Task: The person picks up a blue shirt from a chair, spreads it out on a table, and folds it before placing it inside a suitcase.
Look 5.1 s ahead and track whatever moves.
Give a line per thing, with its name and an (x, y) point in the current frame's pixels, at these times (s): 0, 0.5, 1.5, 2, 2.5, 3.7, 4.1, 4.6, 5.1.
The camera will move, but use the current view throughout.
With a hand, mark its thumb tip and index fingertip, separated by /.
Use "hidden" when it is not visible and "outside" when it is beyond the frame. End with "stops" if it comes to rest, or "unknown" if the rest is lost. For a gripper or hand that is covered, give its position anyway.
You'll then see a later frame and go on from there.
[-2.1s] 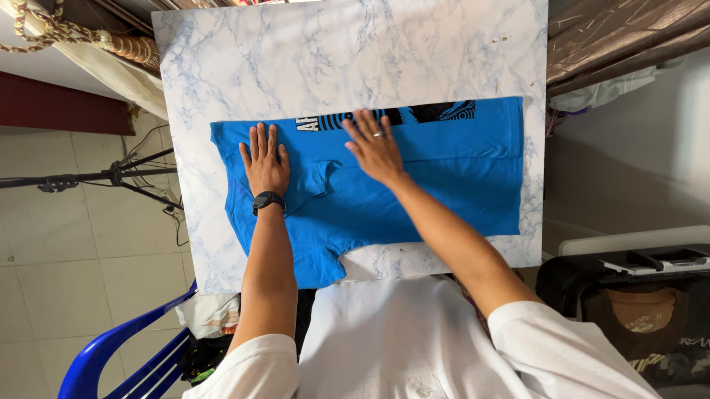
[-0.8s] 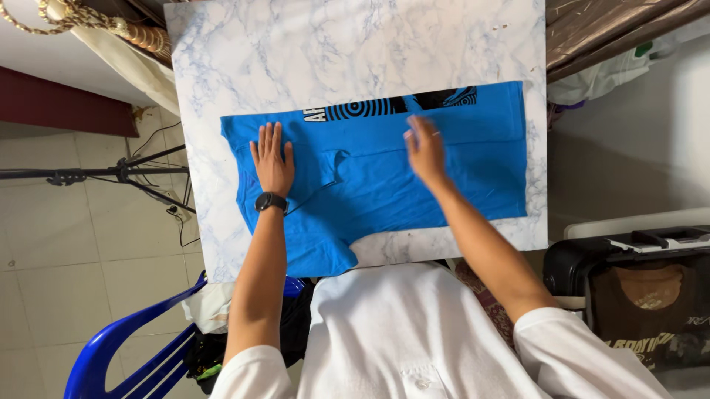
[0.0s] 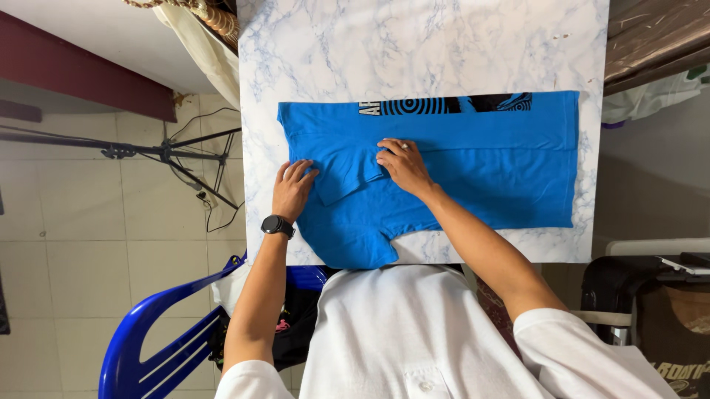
blue T-shirt with black print: (424, 168) (421, 167) (424, 161) (424, 165) (424, 165) (428, 155) (428, 143) (419, 137) (417, 136)
left hand: (309, 180)/(316, 171) (307, 176)/(317, 163) (310, 151)/(302, 158) (355, 157)/(353, 133) (324, 177)/(314, 155) (330, 202)/(330, 196) (320, 161)/(321, 158) (315, 120)/(315, 118) (318, 124)/(313, 113)
right hand: (381, 162)/(377, 158) (379, 155)/(375, 152) (376, 132)/(387, 133) (357, 155)/(357, 130) (402, 172)/(406, 150) (545, 209)/(544, 204) (568, 153)/(569, 150) (550, 119)/(549, 116) (524, 134)/(519, 114)

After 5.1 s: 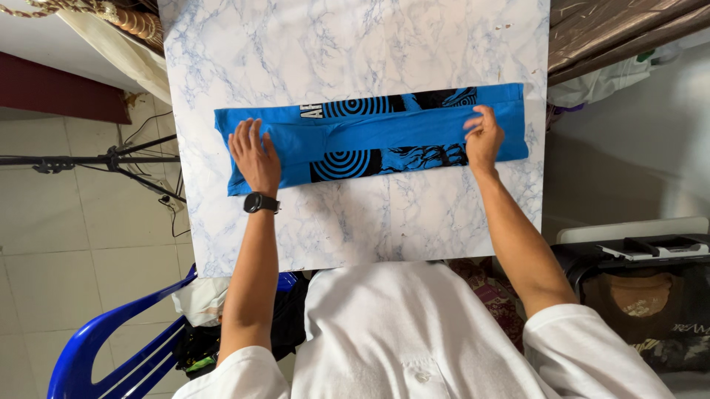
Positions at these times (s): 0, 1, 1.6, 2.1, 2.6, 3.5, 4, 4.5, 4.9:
left hand: (264, 132)/(257, 121) (252, 128)/(245, 113) (258, 145)/(254, 125) (261, 160)/(248, 147) (263, 148)/(248, 144) (255, 153)/(252, 149) (259, 122)/(238, 102) (261, 143)/(236, 124) (261, 152)/(239, 133)
right hand: (480, 129)/(474, 110) (492, 116)/(488, 106) (496, 125)/(498, 99) (417, 130)/(409, 128) (319, 144)/(321, 124) (330, 150)/(320, 146) (327, 140)/(319, 131) (331, 150)/(322, 126) (336, 142)/(329, 126)

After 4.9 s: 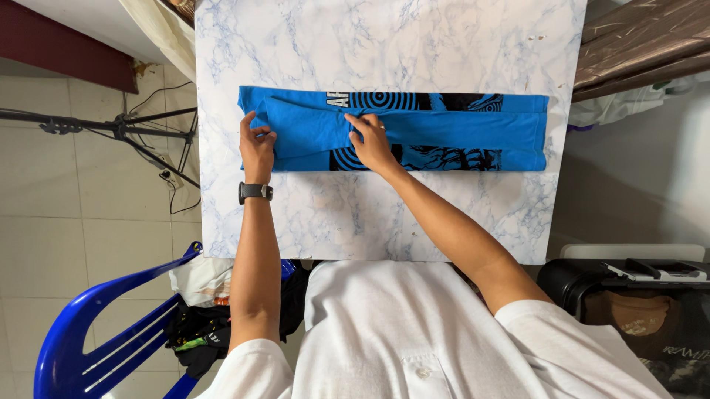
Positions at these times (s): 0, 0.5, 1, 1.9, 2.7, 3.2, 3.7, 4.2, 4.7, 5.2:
left hand: (274, 135)/(254, 112) (335, 133)/(331, 110) (290, 116)/(278, 95) (277, 113)/(264, 92) (276, 114)/(262, 94) (274, 122)/(261, 103) (348, 138)/(339, 115) (356, 139)/(347, 116) unknown
right hand: (351, 133)/(345, 116) (341, 149)/(339, 123) (342, 155)/(339, 128) (456, 138)/(469, 117) (515, 131)/(531, 116) (517, 134)/(530, 117) (429, 137)/(443, 115) (378, 144)/(381, 119) (466, 120)/(478, 98) (526, 120)/(542, 109)

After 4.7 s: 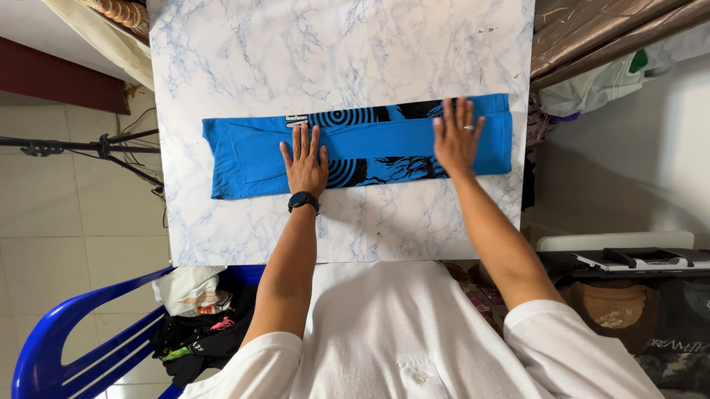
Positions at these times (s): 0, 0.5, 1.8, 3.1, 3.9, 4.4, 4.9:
blue T-shirt with black print: (359, 145) (359, 145) (356, 142) (340, 144) stops
right hand: (436, 121)/(447, 97) (496, 115)/(512, 103) (494, 134)/(509, 121) (450, 161)/(451, 149) (445, 118)/(462, 94) (442, 122)/(457, 97) (464, 142)/(469, 141)

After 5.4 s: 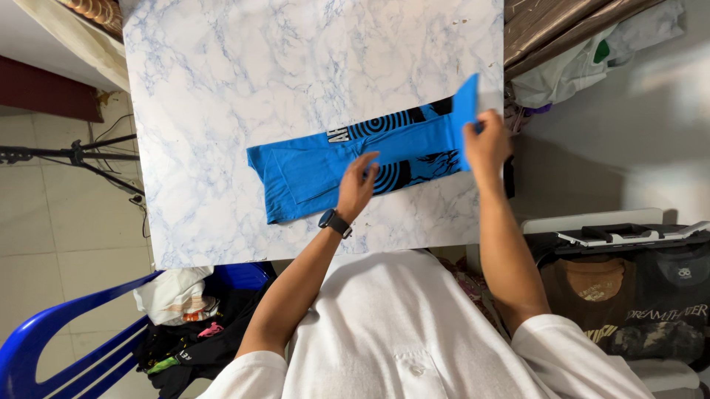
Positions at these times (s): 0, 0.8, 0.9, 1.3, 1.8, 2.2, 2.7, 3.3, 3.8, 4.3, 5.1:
blue T-shirt with black print: (366, 155) (343, 164) (337, 163) (331, 163) (331, 163) (329, 171) stops
left hand: (376, 165)/(375, 150) (330, 145)/(333, 145) (315, 142)/(315, 144) (276, 142)/(272, 143) (272, 141)/(269, 138) (286, 149)/(279, 134) (343, 168)/(336, 145) (296, 153)/(277, 137) (284, 156)/(267, 142) stops
right hand: (468, 126)/(476, 123) (348, 208)/(341, 194) (336, 212)/(327, 200) (303, 215)/(292, 209) (300, 217)/(288, 209) (318, 192)/(313, 187) (362, 149)/(364, 127) (365, 151)/(367, 130) (335, 155)/(344, 133) (314, 163)/(313, 138) (314, 173)/(318, 147)

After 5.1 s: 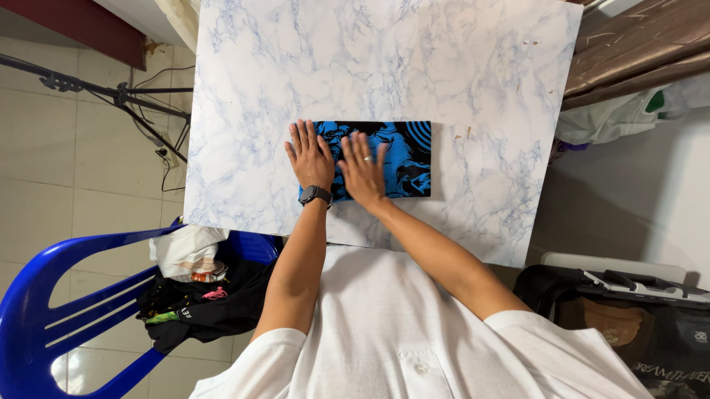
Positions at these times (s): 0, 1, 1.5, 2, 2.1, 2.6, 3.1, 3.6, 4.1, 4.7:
left hand: (320, 138)/(306, 120) (384, 162)/(384, 140) (333, 141)/(316, 122) (332, 140)/(315, 121) (331, 139)/(315, 121) (331, 139)/(315, 122) (355, 153)/(346, 132) (372, 173)/(367, 149) (355, 159)/(344, 137) (335, 133)/(323, 114)
right hand: (346, 159)/(355, 134) (393, 159)/(402, 137) (386, 150)/(395, 129) (364, 147)/(365, 124) (381, 140)/(386, 119) (356, 164)/(362, 139) (403, 155)/(413, 134) (403, 157)/(412, 136) (390, 151)/(401, 131) (398, 137)/(409, 119)

